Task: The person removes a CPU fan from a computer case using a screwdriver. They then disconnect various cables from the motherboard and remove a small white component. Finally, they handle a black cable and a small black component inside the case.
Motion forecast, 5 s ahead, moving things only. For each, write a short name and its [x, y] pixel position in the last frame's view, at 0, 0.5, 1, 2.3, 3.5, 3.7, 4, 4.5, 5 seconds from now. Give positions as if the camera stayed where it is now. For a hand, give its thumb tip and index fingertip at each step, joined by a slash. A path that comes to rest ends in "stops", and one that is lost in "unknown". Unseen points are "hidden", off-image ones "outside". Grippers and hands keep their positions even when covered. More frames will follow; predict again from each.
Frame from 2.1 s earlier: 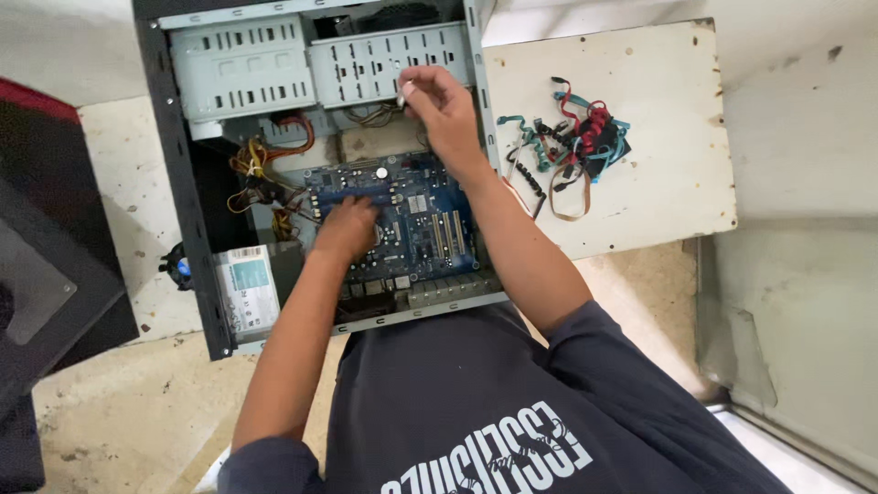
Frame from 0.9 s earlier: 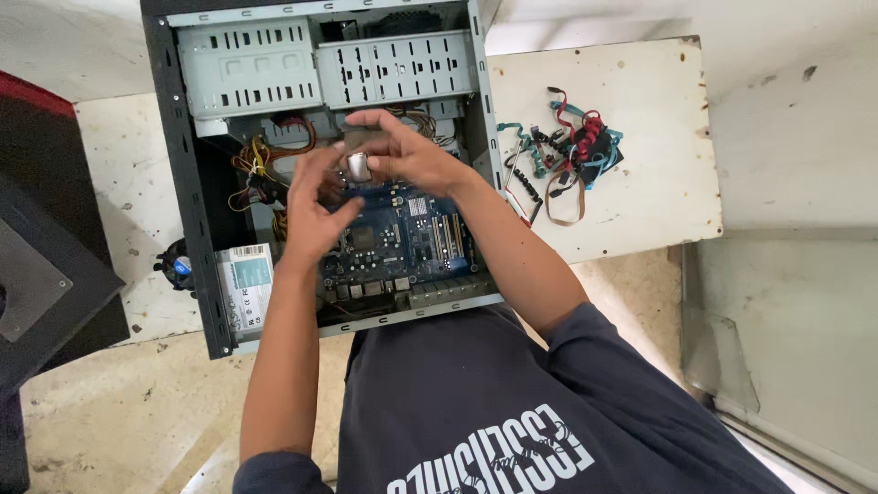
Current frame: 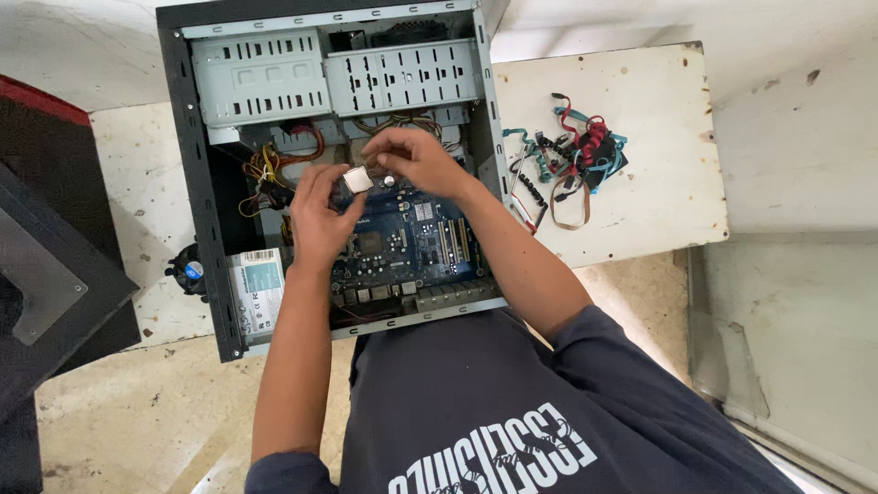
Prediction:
square silver CPU chip: [357, 180] [357, 178] [359, 171] [357, 178] [363, 226] [370, 234] [360, 204] [351, 212] [332, 215]
left hand: [361, 186]/[346, 163] [359, 184]/[345, 160] [347, 191]/[332, 160] [365, 185]/[349, 172] [278, 273]/[276, 264] [276, 279]/[275, 271] stops
right hand: [376, 157]/[361, 151] [366, 187]/[350, 162] [367, 177]/[354, 153] [354, 166]/[354, 166] [359, 240]/[353, 217] [372, 249]/[365, 229] [354, 224]/[349, 202] [345, 202]/[331, 203] [337, 220]/[325, 213]

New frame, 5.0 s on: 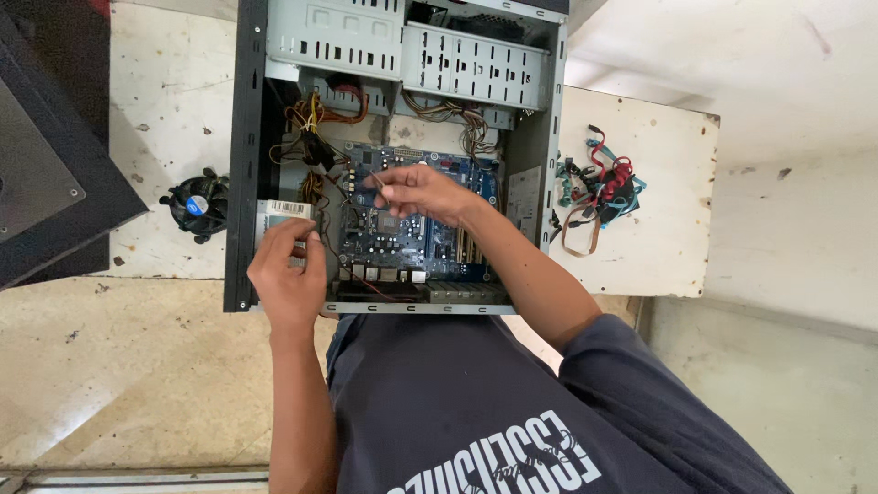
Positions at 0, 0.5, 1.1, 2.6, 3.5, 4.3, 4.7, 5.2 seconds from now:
square silver CPU chip: [377, 185] [370, 199] [370, 195] [386, 223] stops
left hand: [307, 235]/[312, 226] [306, 233]/[312, 226] [304, 232]/[312, 226] [301, 233]/[310, 222] [304, 233]/[310, 226] [303, 233]/[311, 224] [316, 229]/[317, 225] [324, 228]/[320, 219]
right hand: [385, 191]/[368, 181] [376, 205]/[362, 191] [375, 194]/[366, 190] [394, 235]/[394, 219] [394, 230]/[396, 221] [395, 229]/[398, 224] [397, 217]/[392, 199] [596, 189]/[581, 179]

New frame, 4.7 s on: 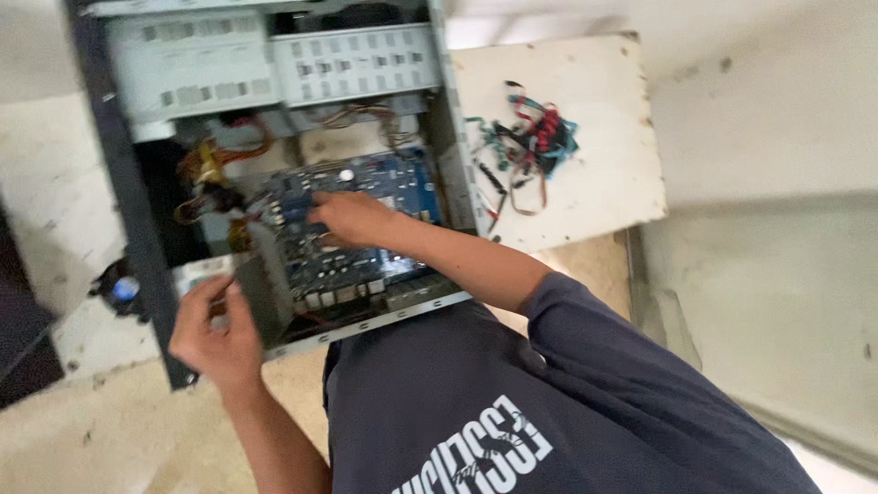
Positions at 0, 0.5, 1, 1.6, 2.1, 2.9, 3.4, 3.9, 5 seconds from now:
left hand: [230, 281]/[228, 278] [240, 277]/[235, 268] [263, 253]/[252, 248] [273, 252]/[251, 230] [333, 242]/[319, 230] [291, 239]/[290, 236] [324, 236]/[326, 219] [292, 234]/[297, 230] [318, 230]/[315, 230]
right hand: [324, 238]/[313, 222] [488, 157]/[474, 149] [438, 193]/[435, 192] [443, 194]/[440, 193] [445, 188]/[444, 190] [448, 185]/[445, 192] [446, 186]/[443, 193] [443, 187]/[443, 193] [436, 191]/[435, 195]

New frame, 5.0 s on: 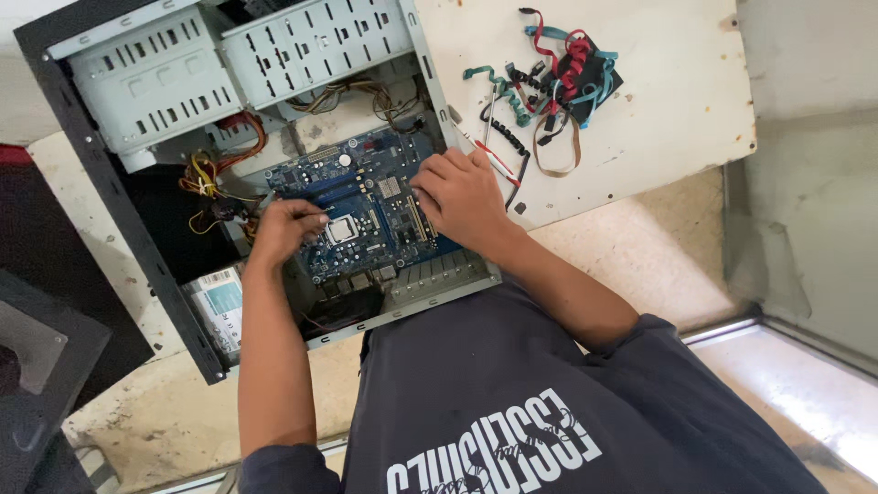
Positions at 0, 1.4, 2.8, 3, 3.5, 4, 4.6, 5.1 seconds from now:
left hand: [325, 218]/[324, 217] [328, 218]/[325, 213] [321, 216]/[327, 214] [323, 216]/[327, 214] [328, 204]/[332, 201] [338, 215]/[337, 210] [331, 225]/[332, 226] [283, 219]/[304, 205]
right hand: [414, 184]/[417, 186] [343, 196]/[317, 165] [348, 213]/[316, 167] [331, 197]/[310, 174] [347, 206]/[320, 169] [339, 202]/[317, 171] [311, 243]/[300, 201] [374, 288]/[372, 225]

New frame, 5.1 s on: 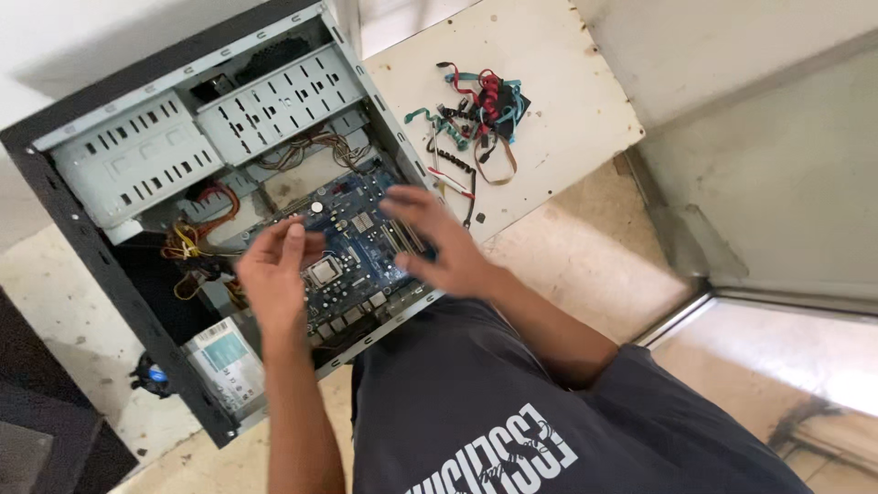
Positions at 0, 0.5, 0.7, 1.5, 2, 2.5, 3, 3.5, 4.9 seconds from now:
black coiled SATA cable: [457, 115] [457, 115] [457, 115] [457, 115] [511, 141] [320, 303] [283, 311] [294, 310] [219, 390]
left hand: [291, 230]/[305, 222] [202, 445]/[184, 435] [243, 371]/[227, 364] [271, 338]/[259, 335] [283, 332]/[269, 325] [304, 331]/[295, 320] [294, 331]/[285, 319] [288, 329]/[287, 314] [160, 449]/[163, 447]
right hand: [388, 261]/[376, 205] [340, 247]/[338, 191] [436, 200]/[427, 182] [516, 116]/[509, 111] [554, 108]/[541, 119] [335, 299]/[319, 283] [326, 255]/[305, 256] [325, 268]/[311, 255] [319, 301]/[312, 293]

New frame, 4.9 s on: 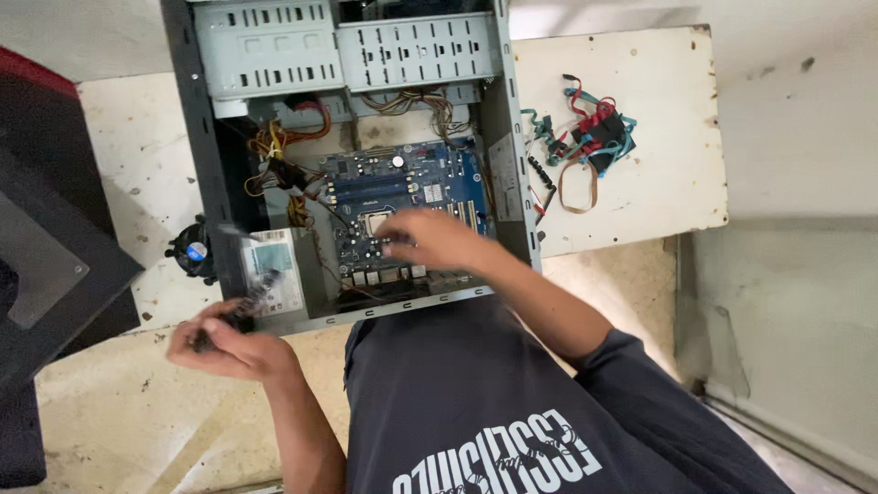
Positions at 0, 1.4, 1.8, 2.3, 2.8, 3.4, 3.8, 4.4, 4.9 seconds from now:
black coiled SATA cable: [257, 292] [248, 261] stops
left hand: [204, 324]/[204, 323] [206, 307]/[206, 303] [209, 304]/[208, 301] [210, 303]/[208, 300] [211, 300]/[212, 298] [218, 300]/[215, 297] stops
right hand: [385, 249]/[379, 239] [336, 241]/[333, 225] [350, 249]/[343, 234] [337, 254]/[346, 251] [349, 263]/[349, 255] [329, 252]/[341, 250] [351, 268]/[361, 257] [354, 264]/[357, 253] [347, 266]/[352, 256]

